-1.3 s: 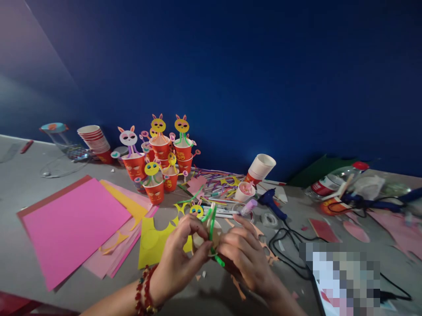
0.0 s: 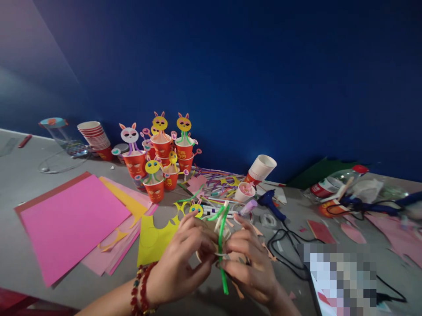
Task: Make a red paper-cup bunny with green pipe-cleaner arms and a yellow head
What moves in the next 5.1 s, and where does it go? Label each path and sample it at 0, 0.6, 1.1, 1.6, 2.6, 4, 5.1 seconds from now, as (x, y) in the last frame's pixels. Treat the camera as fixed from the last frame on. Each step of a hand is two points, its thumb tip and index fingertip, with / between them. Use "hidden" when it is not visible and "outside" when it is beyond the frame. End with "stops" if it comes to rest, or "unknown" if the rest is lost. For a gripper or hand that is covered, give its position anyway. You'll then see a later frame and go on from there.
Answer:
red paper cup with green pipe-cleaner arms: (215, 243) (215, 240) (215, 238) (216, 238) (216, 235) (208, 232) (209, 234)
left hand: (209, 252)/(216, 257) (206, 249)/(219, 255) (206, 252)/(228, 245) (206, 248)/(226, 241) (216, 241)/(220, 243) (204, 234)/(208, 238) (205, 237)/(209, 247)
right hand: (225, 256)/(220, 268) (225, 252)/(222, 245) (226, 252)/(223, 252) (223, 249)/(224, 257) (223, 249)/(222, 246) (212, 244)/(212, 237) (253, 218)/(248, 209)

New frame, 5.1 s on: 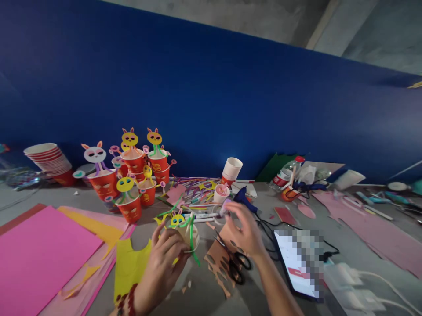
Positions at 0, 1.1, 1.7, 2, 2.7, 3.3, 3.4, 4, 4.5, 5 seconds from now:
blue hot glue gun: (244, 198) (265, 193) (235, 259) (232, 261) (231, 262) (231, 264) (231, 263) (232, 264) (243, 244) (250, 197)
left hand: (186, 245)/(190, 254) (189, 247)/(193, 254) (192, 249)/(195, 253) (193, 250)/(195, 253) (192, 252)/(196, 254) (193, 252)/(196, 254) (192, 252)/(196, 254) (192, 251)/(195, 253) (190, 249)/(194, 254) (188, 249)/(193, 257)
right hand: (228, 215)/(224, 208) (256, 191)/(255, 189) (234, 275)/(232, 272) (231, 275)/(231, 276) (231, 275)/(236, 283) (232, 279)/(236, 287) (232, 278)/(235, 286) (233, 277)/(238, 289) (241, 249)/(242, 256) (250, 204)/(254, 199)

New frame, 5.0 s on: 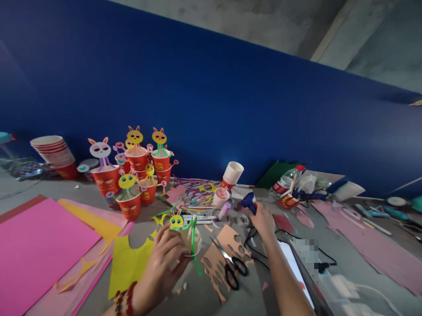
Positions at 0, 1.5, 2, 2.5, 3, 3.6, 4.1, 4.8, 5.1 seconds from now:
left hand: (187, 250)/(191, 258) (191, 255)/(194, 258) (190, 258)/(195, 255) (189, 257)/(195, 258) (187, 259)/(191, 252) (194, 261)/(193, 259) (192, 262)/(193, 263) (188, 257)/(184, 243) (182, 250)/(182, 247)
right hand: (250, 209)/(254, 205) (201, 260)/(199, 259) (201, 258)/(197, 260) (202, 257)/(198, 259) (202, 259)/(200, 260) (202, 261)/(200, 262) (202, 263)/(199, 264) (205, 260)/(197, 260) (199, 256)/(195, 258)

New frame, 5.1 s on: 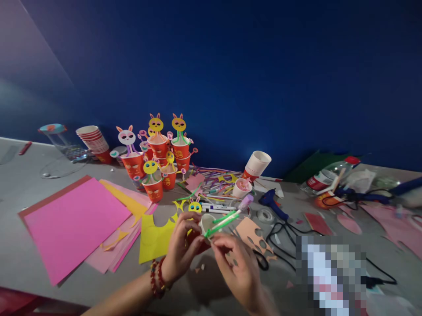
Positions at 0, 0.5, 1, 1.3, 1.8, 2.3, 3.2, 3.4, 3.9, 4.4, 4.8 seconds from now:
red paper cup with green pipe-cleaner arms: (205, 233) (200, 234) (201, 229) (206, 225) (208, 237) (207, 239) (206, 237) (206, 237) (206, 237) (210, 241) (211, 239)
left hand: (201, 235)/(201, 233) (194, 227)/(200, 226) (203, 236)/(200, 216) (204, 233)/(199, 212) (202, 232)/(204, 218) (202, 231)/(205, 218) (201, 231)/(204, 217) (201, 232)/(204, 217) (201, 234)/(203, 216) (207, 242)/(208, 221) (207, 247)/(208, 224)
right hand: (218, 244)/(214, 246) (210, 234)/(206, 234) (210, 227)/(205, 222) (224, 240)/(219, 232) (229, 247)/(224, 240) (228, 249)/(225, 246) (228, 253)/(221, 249) (229, 254)/(222, 246) (223, 253)/(219, 243) (233, 233)/(228, 220) (224, 218)/(222, 223)

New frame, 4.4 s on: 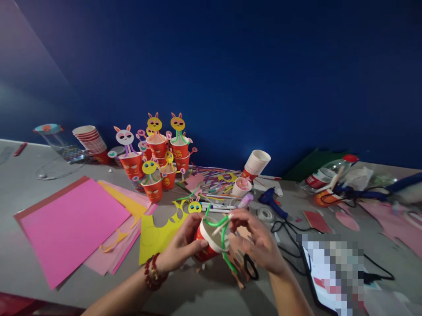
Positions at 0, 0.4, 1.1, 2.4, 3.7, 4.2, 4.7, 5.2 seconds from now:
red paper cup with green pipe-cleaner arms: (210, 241) (211, 239) (210, 239) (206, 242) (201, 235) stops
left hand: (207, 242)/(208, 221) (207, 247)/(208, 223) (206, 248)/(207, 222) (210, 264)/(204, 224) (203, 251)/(198, 216) (204, 251)/(198, 216) (203, 253)/(198, 217) (203, 257)/(199, 219)
right hand: (233, 232)/(228, 219) (224, 218)/(222, 223) (223, 217)/(223, 222) (217, 229)/(215, 229) (221, 253)/(214, 254) (220, 252)/(218, 257) (216, 252)/(216, 243) (215, 255)/(219, 243)

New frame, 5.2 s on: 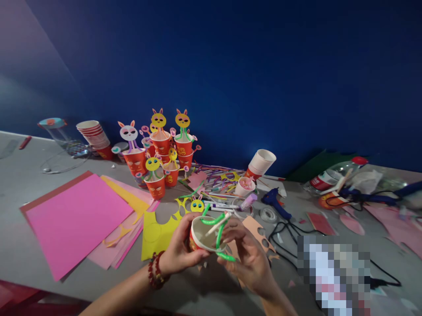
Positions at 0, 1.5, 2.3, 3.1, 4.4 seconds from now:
left hand: (207, 256)/(203, 218) (209, 252)/(203, 216) (209, 248)/(201, 214) stops
right hand: (219, 255)/(223, 243) (218, 246)/(223, 252) (217, 241)/(220, 246) (220, 240)/(223, 246) (221, 257)/(218, 240)

